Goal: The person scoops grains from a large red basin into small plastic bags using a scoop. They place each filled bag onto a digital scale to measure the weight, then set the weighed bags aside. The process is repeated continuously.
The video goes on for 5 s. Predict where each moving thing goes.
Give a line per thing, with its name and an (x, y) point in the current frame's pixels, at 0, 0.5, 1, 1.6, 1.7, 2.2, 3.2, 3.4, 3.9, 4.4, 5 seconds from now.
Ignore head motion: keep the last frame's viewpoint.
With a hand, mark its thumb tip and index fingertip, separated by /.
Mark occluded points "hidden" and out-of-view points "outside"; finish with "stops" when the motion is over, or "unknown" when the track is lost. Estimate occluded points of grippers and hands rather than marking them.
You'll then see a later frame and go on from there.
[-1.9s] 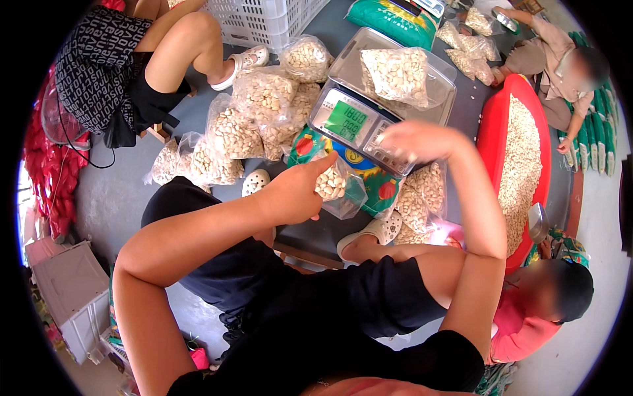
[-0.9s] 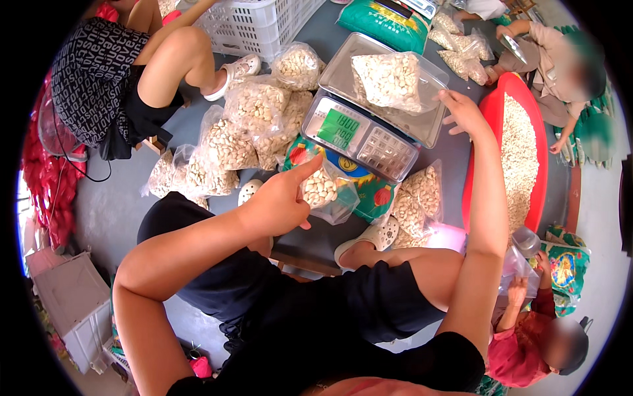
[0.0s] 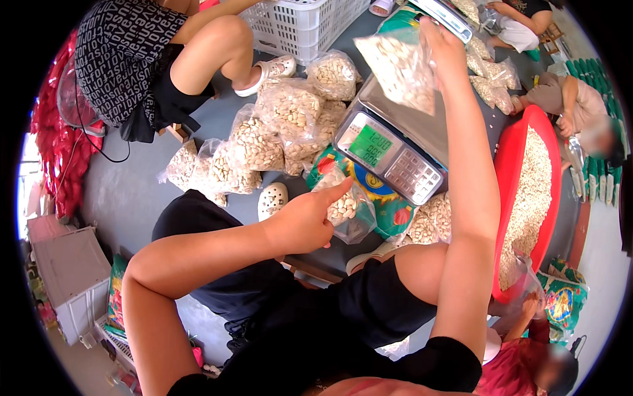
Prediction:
small partly filled plastic bag of grains: (345, 207) (335, 204) (330, 218) (333, 213) (332, 211) (328, 219) (340, 225) stops
filled clear plastic bag of grains: (401, 69) (312, 69) (329, 80) stops
filled clear plastic bag of grains: (437, 213) (437, 213) (437, 213) (437, 213) (437, 213) (437, 213) (438, 211) (435, 214) (509, 188) (446, 107) (436, 106)
left hand: (323, 228)/(346, 183) (307, 221)/(331, 174) (302, 217)/(335, 190) (309, 211)/(327, 213) (311, 214)/(323, 208) (308, 209)/(318, 193) (327, 235)/(333, 215) (331, 228)/(340, 202) (275, 212)/(292, 182) (323, 254)/(339, 237) (331, 259)/(343, 245)
right hand: (421, 24)/(417, 38) (310, 31)/(317, 47) (350, 150)/(351, 135) (370, 221)/(367, 220) (364, 225)/(362, 225) (350, 259)/(347, 257) (444, 219)/(449, 218) (460, 217)/(461, 219) (538, 180)/(532, 182) (487, 92)/(484, 96) (478, 114)/(482, 115)

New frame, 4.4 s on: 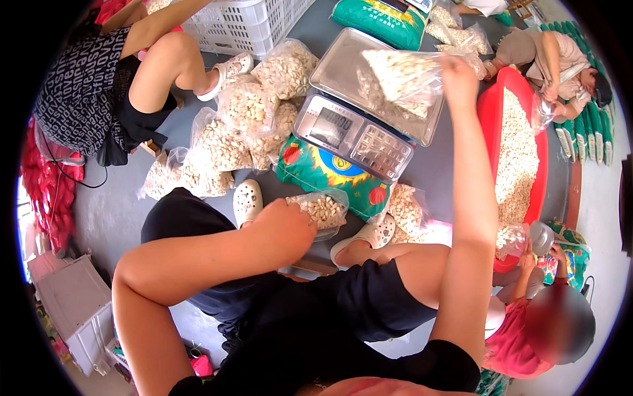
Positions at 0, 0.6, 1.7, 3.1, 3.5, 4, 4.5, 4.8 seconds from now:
filled clear plastic bag of grains: (405, 76) (394, 78) (382, 77) stops
left hand: (293, 246)/(307, 226) (300, 250)/(311, 233) (284, 254)/(299, 228) (299, 286)/(304, 270) (295, 299)/(302, 285) (304, 292)/(310, 278) (310, 287)/(311, 276) (310, 284)/(311, 273)
right hand: (448, 56)/(448, 60) (443, 80)/(448, 80) (382, 66)/(398, 59) (368, 145)/(371, 145) (320, 216)/(321, 213) (324, 211)/(326, 209) (396, 90)/(387, 101) (428, 46)/(416, 47)

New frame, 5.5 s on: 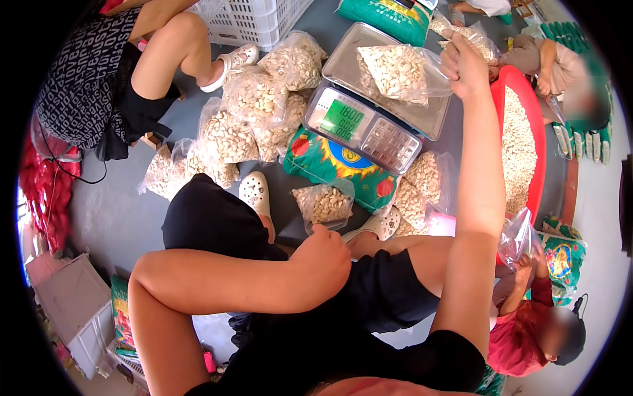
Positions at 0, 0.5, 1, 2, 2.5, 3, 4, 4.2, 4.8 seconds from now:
filled clear plastic bag of grains: (396, 72) (396, 72) (396, 72) (393, 71) (284, 32) (266, 85) stops
filled clear plastic bag of grains: (426, 176) (426, 176) (426, 176) (426, 176) (426, 176) (426, 176) (425, 174) (455, 164) (436, 74)
left hand: (332, 269)/(334, 256) (326, 267)/(329, 254) (323, 267)/(326, 255) (312, 262)/(312, 252) (300, 256)/(300, 245) (305, 255)/(306, 243) (318, 245)/(325, 231) (321, 255)/(329, 240) (319, 269)/(317, 256)
right hand: (456, 35)/(445, 35) (384, 87)/(382, 94) (338, 158)/(346, 160) (405, 38)/(408, 52) outside (276, 60)/(285, 50) (445, 174)/(447, 177) (482, 158)/(478, 160) (488, 60)/(482, 65)

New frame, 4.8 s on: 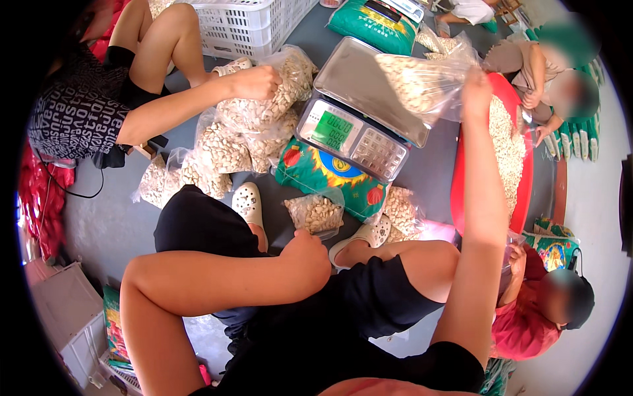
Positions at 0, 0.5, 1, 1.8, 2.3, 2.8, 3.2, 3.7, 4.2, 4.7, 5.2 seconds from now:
filled clear plastic bag of grains: (420, 84) (375, 86) (375, 86) (379, 85) (368, 85) stops
left hand: (313, 274)/(310, 262) (311, 267)/(309, 255) (316, 265)/(314, 251) (310, 264)/(308, 254) (306, 268)/(305, 256) (299, 267)/(300, 251) (295, 265)/(294, 253) (306, 280)/(307, 269) (304, 285)/(308, 270) (310, 281)/(311, 268) (309, 270)/(307, 260)
right hand: (471, 68)/(465, 73) (438, 56)/(437, 67) (418, 61)/(414, 81) (412, 92)/(420, 87) (377, 96)/(379, 81) (380, 66)/(383, 70) (402, 59)/(405, 60) (389, 106)/(385, 113) (312, 221)/(311, 213) (386, 134)/(385, 133) (377, 82)/(384, 75)

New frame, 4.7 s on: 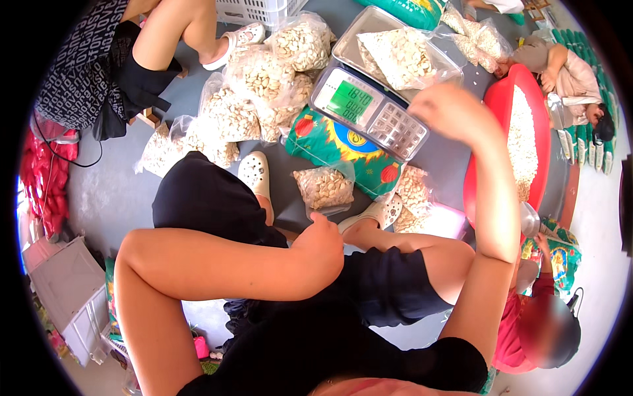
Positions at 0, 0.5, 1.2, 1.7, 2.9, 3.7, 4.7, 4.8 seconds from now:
left hand: (318, 261)/(320, 247) (318, 249)/(316, 238) (316, 247)/(315, 234) (321, 250)/(318, 240) (316, 245)/(311, 234) (317, 245)/(315, 235) (321, 250)/(321, 239) (322, 249)/(322, 238)
right hand: (414, 111)/(413, 110) (405, 57)/(413, 51) (445, 42)/(442, 48) (424, 78)/(421, 86) (416, 37)/(417, 38) (432, 37)/(434, 46) (325, 183)/(330, 183) (352, 168)/(356, 167)

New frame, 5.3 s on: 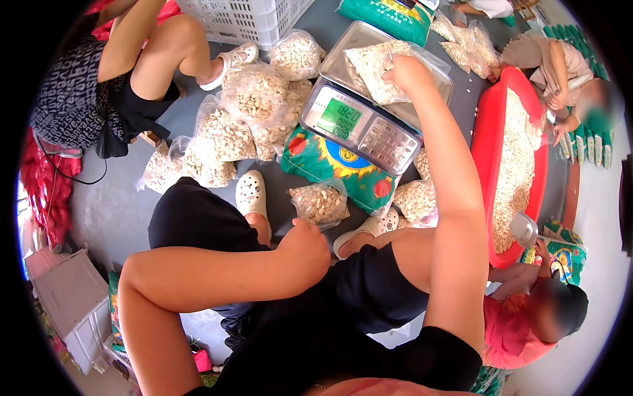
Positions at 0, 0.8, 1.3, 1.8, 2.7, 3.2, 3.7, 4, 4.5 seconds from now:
left hand: (312, 266)/(309, 252) (309, 265)/(309, 255) (310, 265)/(309, 253) (314, 264)/(310, 250) (310, 263)/(308, 250) (309, 265)/(305, 250) (313, 268)/(309, 253) (309, 265)/(305, 251) (299, 263)/(297, 251)
right hand: (391, 73)/(393, 67) (341, 192)/(335, 187) (425, 78)/(424, 74) (395, 73)/(396, 65) (429, 60)/(424, 54) (372, 123)/(366, 122) (363, 159)/(349, 148) (423, 70)/(423, 73) (420, 63)/(422, 83)

